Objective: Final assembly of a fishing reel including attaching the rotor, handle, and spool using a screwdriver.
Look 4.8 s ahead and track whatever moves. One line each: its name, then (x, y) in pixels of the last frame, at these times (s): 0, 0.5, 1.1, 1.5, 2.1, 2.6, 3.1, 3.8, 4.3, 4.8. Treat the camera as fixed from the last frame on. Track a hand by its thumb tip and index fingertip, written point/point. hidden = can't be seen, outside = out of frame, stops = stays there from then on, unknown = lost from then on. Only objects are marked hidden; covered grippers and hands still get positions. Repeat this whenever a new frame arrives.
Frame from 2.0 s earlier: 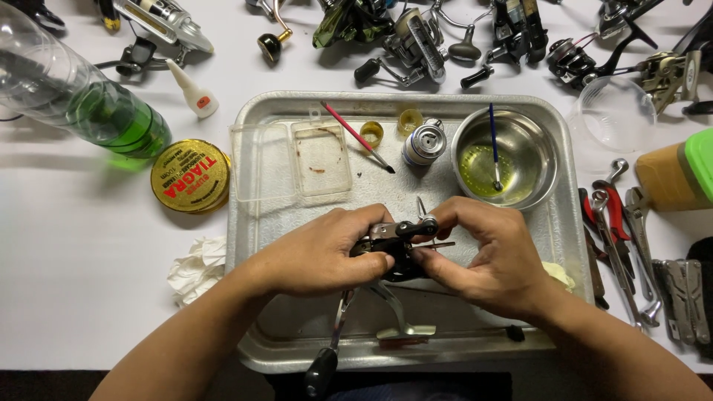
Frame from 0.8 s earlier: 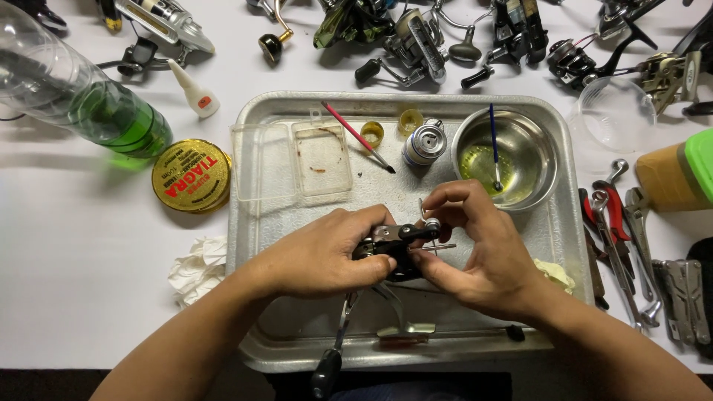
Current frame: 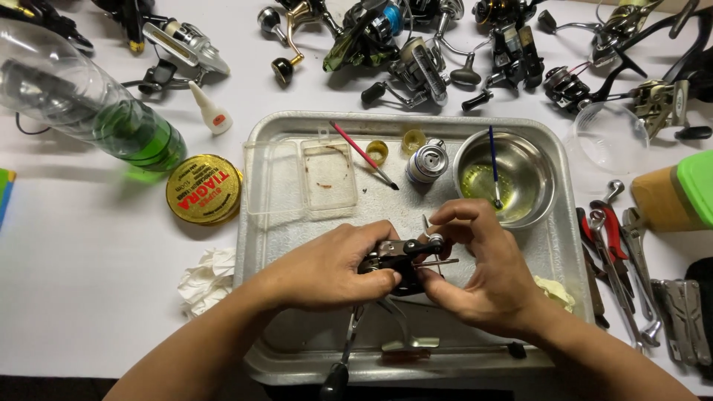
black spinning reel without spool: (396, 267) (395, 266) (395, 266) (396, 266) (383, 245) (373, 242) (384, 236) (389, 236) (387, 253) (386, 253)
silver offset ring wrench: (615, 280) (615, 280) (615, 280) (615, 280) (615, 280) (615, 280) (626, 283) (547, 304) (470, 312) (453, 313)
left hand: (391, 280)/(388, 261) (391, 278)/(388, 262) (391, 278)/(390, 262) (390, 279)/(390, 260) (383, 249)/(390, 237) (381, 252)/(380, 237) (393, 251)/(399, 218) (395, 268)/(395, 218) (400, 280)/(394, 228) (403, 277)/(397, 236)
right hand: (422, 276)/(437, 220) (425, 275)/(433, 226) (419, 271)/(432, 227) (417, 268)/(432, 226) (493, 222)/(506, 188) (644, 237)/(633, 226) (621, 251)/(624, 244) (553, 319)/(543, 292) (468, 298)/(457, 285) (447, 299)/(440, 291)

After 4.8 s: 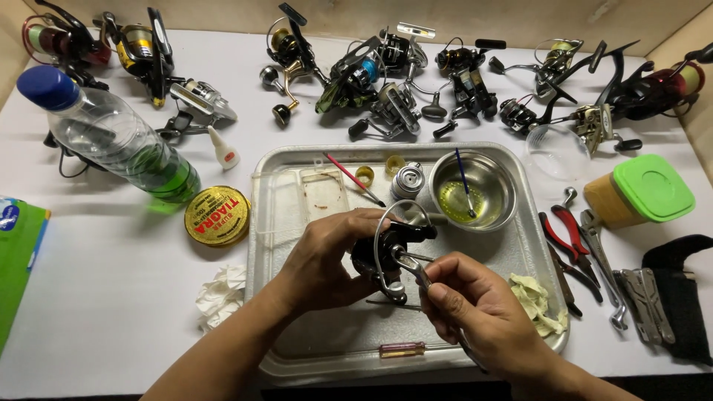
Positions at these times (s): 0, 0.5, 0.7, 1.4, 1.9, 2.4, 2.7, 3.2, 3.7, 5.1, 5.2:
black spinning reel without spool: (379, 250) (380, 256) (381, 262) (381, 260) (378, 254) (378, 256) (378, 259) (374, 262) (377, 265) (287, 179) (296, 181)
silver offset ring wrench: (439, 301) (456, 293) (460, 291) (456, 289) (443, 302) (429, 308) (424, 307) (417, 304) (425, 295) (553, 255) (547, 257)
left hand: (394, 270)/(386, 233) (389, 279)/(390, 233) (385, 281)/(395, 239) (388, 282)/(393, 240) (393, 276)/(383, 229) (392, 271)/(379, 235) (393, 273)/(379, 236) (386, 262)/(378, 243) (384, 281)/(382, 246) (312, 178)/(290, 165) (319, 182)/(299, 167)
right hand: (433, 289)/(427, 284) (438, 290)/(435, 285) (444, 293)/(437, 286) (443, 290)/(436, 286) (438, 295)/(437, 290) (427, 296)/(426, 291) (424, 299)/(424, 294) (422, 304)/(422, 300) (426, 302)/(427, 300) (569, 236)/(573, 228) (565, 238)/(569, 228)

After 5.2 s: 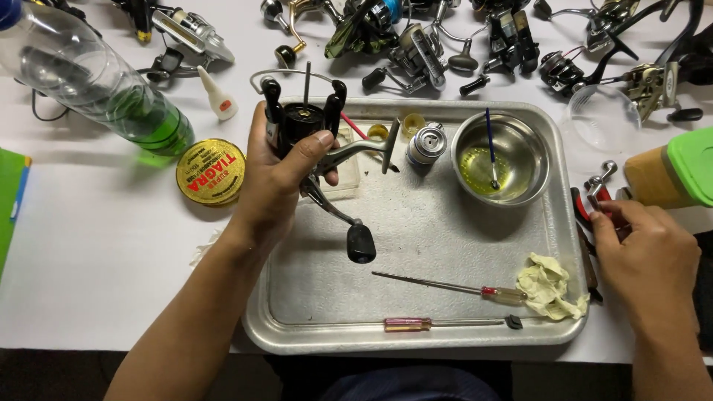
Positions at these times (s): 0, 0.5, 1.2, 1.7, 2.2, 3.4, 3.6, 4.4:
black spinning reel without spool: (302, 134) (306, 135) (243, 121) (308, 143) (383, 209) (385, 214) (386, 218) (391, 222)
silver offset ring wrench: (608, 245) (567, 211) stops
tiny dark screw: (365, 174) (365, 174) hidden hidden (481, 204) hidden hidden hidden
left hand: (329, 136)/(305, 117) (332, 133)/(311, 120) (266, 108)/(237, 95) (337, 149)/(305, 122) (391, 232)/(394, 184) (404, 241)/(394, 194) (404, 246)/(401, 200) (405, 249)/(398, 200)
right hand: (600, 216)/(605, 205) (614, 217)/(622, 200) (376, 156)/(381, 160) (384, 175)/(394, 168) (489, 207)/(495, 190) (427, 213)/(425, 197) (437, 210)/(426, 202) (431, 226)/(424, 205)

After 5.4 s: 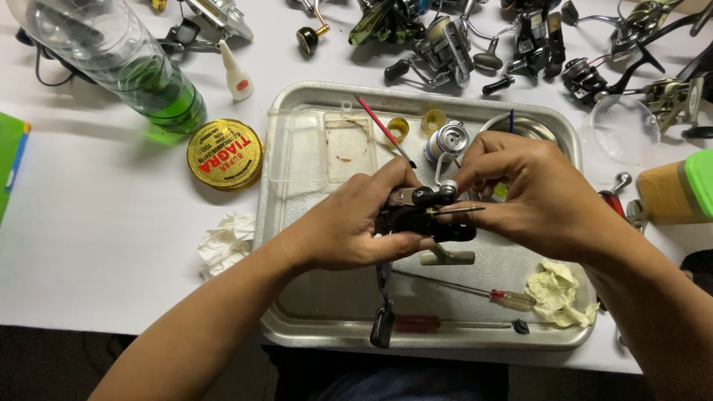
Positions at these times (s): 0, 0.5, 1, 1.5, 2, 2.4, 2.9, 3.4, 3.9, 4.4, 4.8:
left hand: (427, 245)/(412, 202) (425, 238)/(404, 200) (427, 240)/(408, 203) (424, 241)/(407, 204) (427, 245)/(412, 208) (427, 247)/(410, 210) (427, 246)/(408, 209) (426, 243)/(404, 206) (428, 239)/(407, 202) (426, 231)/(409, 195) (427, 230)/(408, 196)
right hand: (450, 218)/(451, 205) (448, 213)/(441, 198) (444, 221)/(441, 207) (448, 220)/(443, 208) (444, 223)/(444, 219) (443, 224)/(449, 225) (442, 227)/(443, 216) (442, 222)/(446, 208) (440, 218)/(440, 204) (441, 203)/(439, 195) (439, 204)/(441, 196)

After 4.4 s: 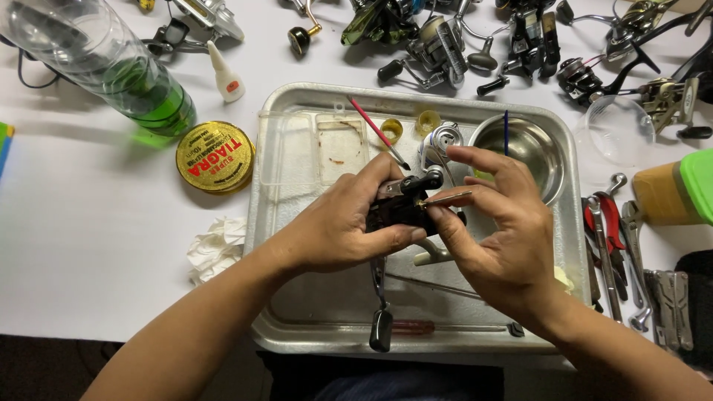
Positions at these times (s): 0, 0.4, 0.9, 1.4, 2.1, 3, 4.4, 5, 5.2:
black spinning reel without spool: (398, 211) (397, 211) (398, 208) (397, 209) (397, 202) (392, 208) (395, 227) stops
long screwdriver with red and clear handle: (457, 291) (457, 291) (457, 291) (457, 291) (457, 291) (483, 286) (574, 225) stops
left hand: (419, 235)/(402, 198) (420, 234)/(400, 199) (419, 231)/(397, 194) (418, 233)/(397, 194) (416, 227)/(406, 183) (413, 228)/(419, 191) (409, 251)/(429, 223) (409, 254)/(428, 227) (410, 258)/(430, 230)
right hand: (433, 206)/(432, 198) (432, 208)/(434, 199) (442, 201)/(435, 195) (444, 202)/(434, 195) (518, 184)/(506, 183) (527, 295)/(526, 281) (645, 231)/(641, 207) (642, 236)/(637, 207) (637, 235)/(635, 217)

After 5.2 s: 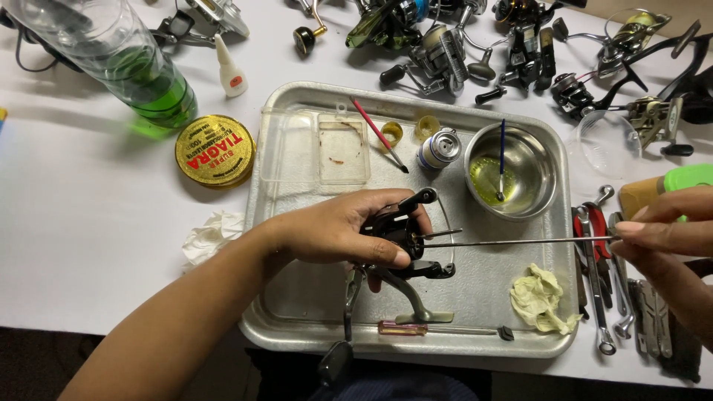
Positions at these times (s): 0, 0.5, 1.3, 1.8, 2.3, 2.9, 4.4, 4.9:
long screwdriver with red and clear handle: (565, 239) (566, 244) (565, 253) (562, 257) (559, 256) (558, 252) (554, 266) (551, 266)
right hand: (624, 248)/(622, 231) (624, 262)/(626, 243) (626, 270)/(623, 237) (622, 280)/(622, 252) (609, 270)/(610, 243) (598, 267)/(611, 234) (592, 281)/(589, 265) (577, 280)/(576, 253)

